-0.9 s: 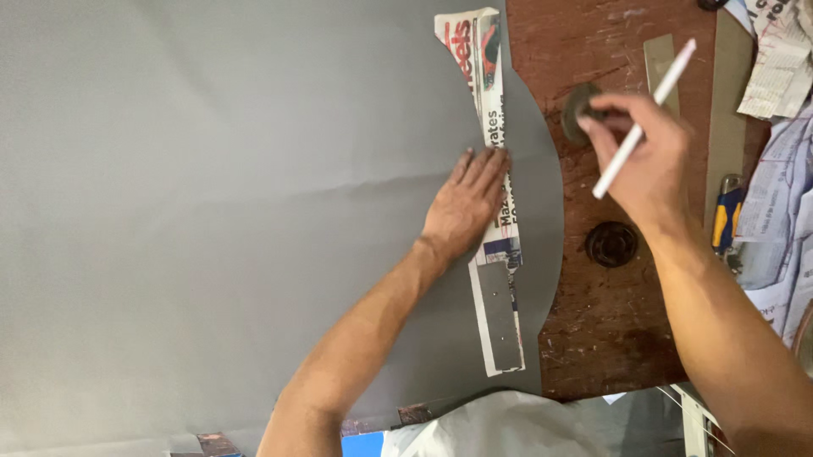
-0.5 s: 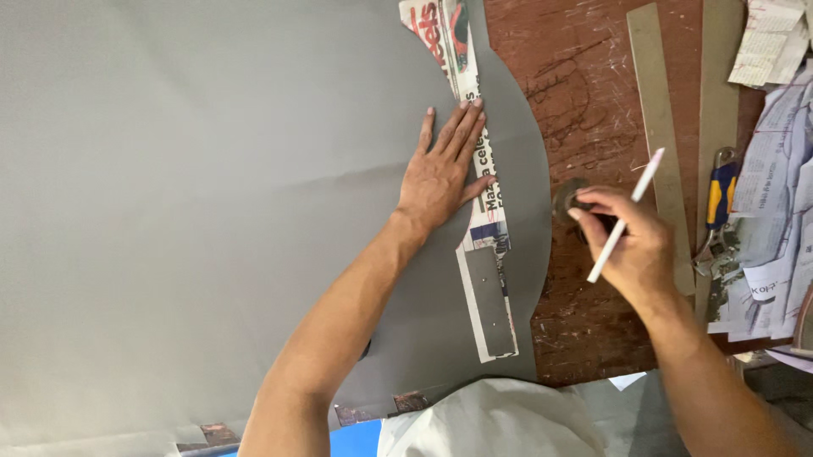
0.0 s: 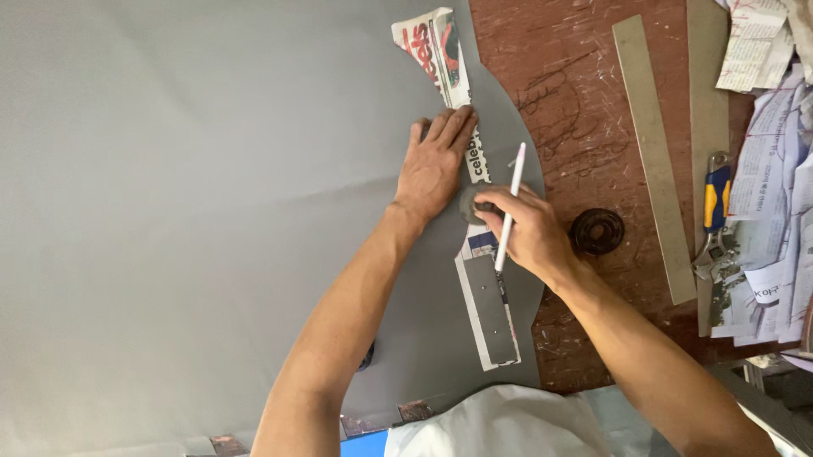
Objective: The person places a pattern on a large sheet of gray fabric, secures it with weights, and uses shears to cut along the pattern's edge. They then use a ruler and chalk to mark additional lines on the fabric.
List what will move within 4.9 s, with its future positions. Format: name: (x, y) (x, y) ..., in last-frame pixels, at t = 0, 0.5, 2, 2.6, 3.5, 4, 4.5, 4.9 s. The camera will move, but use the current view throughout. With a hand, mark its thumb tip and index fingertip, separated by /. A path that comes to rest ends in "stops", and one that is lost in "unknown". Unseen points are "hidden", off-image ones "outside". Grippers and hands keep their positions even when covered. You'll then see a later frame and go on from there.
gray metal disc weight: (478, 203) (466, 181) stops
dark ball bearing weight: (597, 232) (597, 232) (597, 232) (492, 106) (422, 38) stops
short metal ruler: (654, 159) (654, 159) (654, 159) (654, 159) (654, 159) (654, 159) (548, 38) outside
white marking pencil: (511, 207) (608, 238) (613, 233) (540, 119) (634, 179) (707, 243) (691, 138) outside
left hand: (451, 154)/(470, 116) (484, 141)/(453, 70) (466, 109)/(465, 71) (463, 117)/(430, 8) (473, 105)/outside (418, 55)/(399, 25) (404, 62)/(385, 30) (400, 73)/(382, 39)
right hand: (479, 215)/(480, 196) (559, 232)/(574, 208) (556, 237)/(585, 201) (487, 151)/(512, 81) (585, 183)/(599, 158) (658, 238)/(688, 217) (639, 171)/(647, 115) (423, 6)/outside

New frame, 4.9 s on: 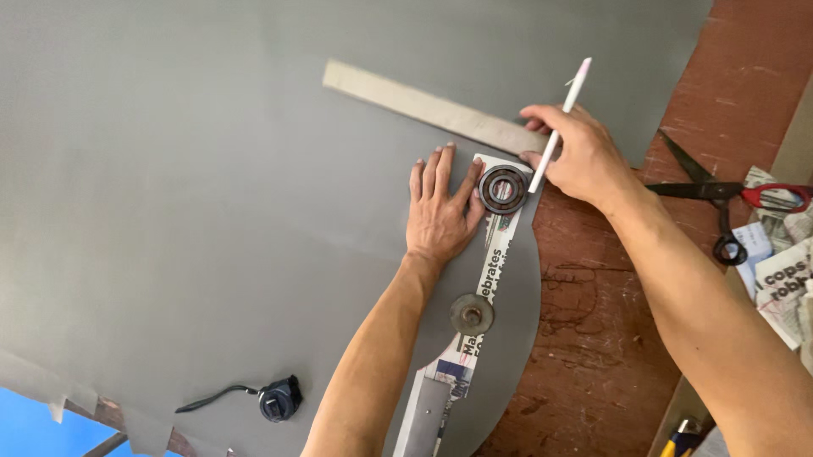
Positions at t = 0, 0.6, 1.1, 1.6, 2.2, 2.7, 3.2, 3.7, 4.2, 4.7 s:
short metal ruler: (442, 113) (463, 123) (462, 128) (469, 133) (472, 135) (473, 135) (473, 136) (472, 138) (460, 136) (466, 138)
white marking pencil: (560, 124) (582, 170) (584, 177) (580, 178) (581, 181) (581, 180) (581, 180) (636, 138) (565, 127) (683, 142)
right hand: (525, 156)/(526, 115) (536, 174)/(555, 147) (554, 170)/(559, 147) (532, 180)/(557, 151) (539, 174)/(557, 154) (539, 174)/(559, 151) (539, 173)/(561, 150) (620, 119)/(594, 109) (526, 122)/(521, 125) (627, 140)/(619, 140)

